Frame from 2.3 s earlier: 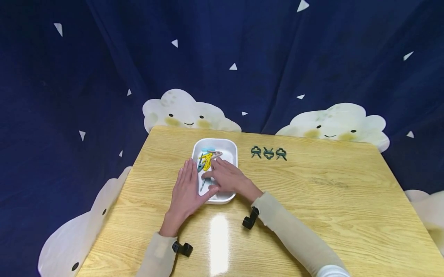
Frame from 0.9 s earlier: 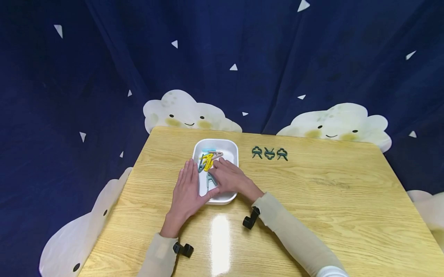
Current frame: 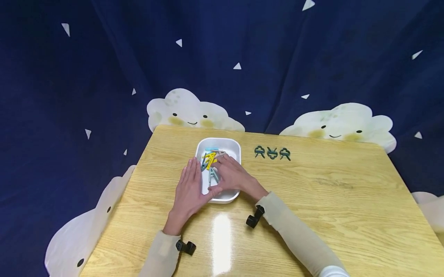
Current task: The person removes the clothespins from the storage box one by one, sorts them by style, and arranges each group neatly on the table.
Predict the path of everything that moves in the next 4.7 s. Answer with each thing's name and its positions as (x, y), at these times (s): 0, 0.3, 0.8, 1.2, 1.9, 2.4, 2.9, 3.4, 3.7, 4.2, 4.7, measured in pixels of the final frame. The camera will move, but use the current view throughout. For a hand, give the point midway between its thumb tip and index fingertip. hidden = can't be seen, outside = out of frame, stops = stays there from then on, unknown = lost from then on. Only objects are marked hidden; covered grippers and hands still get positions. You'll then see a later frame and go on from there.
pale blue large clothespin: (213, 177) (217, 175) (229, 167) (239, 164) (254, 164) (259, 167) stops
right hand: (212, 178) (216, 176) (228, 170) (239, 166) (253, 166) (257, 168) (258, 168) (258, 168) (256, 165) (245, 162) (227, 159)

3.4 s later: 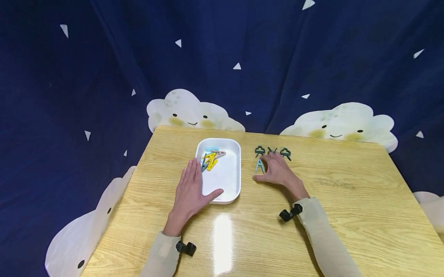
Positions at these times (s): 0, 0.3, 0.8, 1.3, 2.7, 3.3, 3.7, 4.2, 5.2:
pink large clothespin: (220, 155) (220, 155) (220, 155) (220, 155) (214, 164) (216, 166) (215, 165) stops
yellow small clothespin: (212, 164) (212, 164) (212, 164) (212, 164) (214, 172) stops
right hand: (258, 168) (256, 166) (245, 162) (227, 159) (223, 162) (224, 162) (226, 158) (225, 158) (223, 168)

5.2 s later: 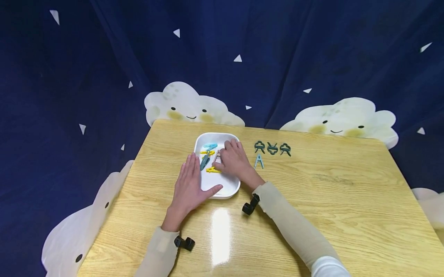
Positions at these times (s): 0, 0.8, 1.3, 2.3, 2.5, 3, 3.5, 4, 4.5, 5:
pink large clothespin: (217, 158) (216, 158) (216, 159) (217, 160) (217, 159) (220, 158) (232, 155) (249, 155) (261, 159) (272, 161)
yellow small clothespin: (213, 169) (211, 173) (208, 178) stops
right hand: (222, 163) (218, 162) (218, 160) (220, 169) (219, 166) (220, 160) (232, 156) (248, 156) (262, 160) (271, 163)

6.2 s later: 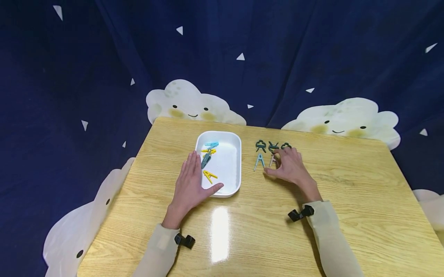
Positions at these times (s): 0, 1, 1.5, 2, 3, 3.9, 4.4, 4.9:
right hand: (271, 161) (248, 157) (240, 158) (236, 159) (225, 159) (212, 158) (215, 163) (219, 167)

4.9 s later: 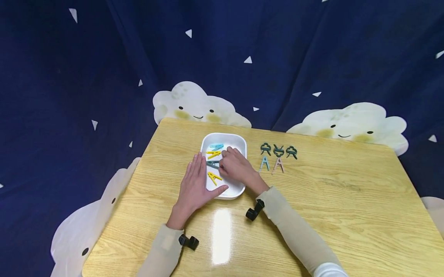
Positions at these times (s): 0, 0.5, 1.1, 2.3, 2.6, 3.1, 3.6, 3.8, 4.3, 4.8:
dark teal large clothespin: (214, 165) (216, 165) (216, 166) (220, 168) (220, 167) (230, 160) (246, 156) (252, 157) (266, 159) (280, 162)
right hand: (224, 169) (221, 165) (215, 168) (220, 173) (219, 171) (230, 162) (245, 158) (250, 159) (266, 160) (279, 163)

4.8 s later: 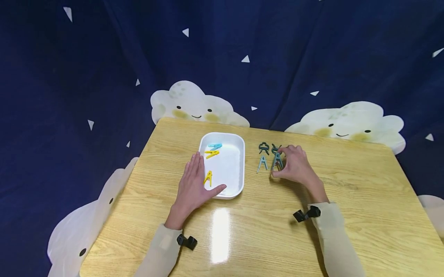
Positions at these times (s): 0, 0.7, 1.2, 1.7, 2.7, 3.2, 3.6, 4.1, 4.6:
dark teal large clothespin: (277, 162) (290, 165) stops
right hand: (277, 162) (289, 167) (290, 168) (290, 167) (264, 164) (241, 168) (226, 170) (216, 176) (211, 181)

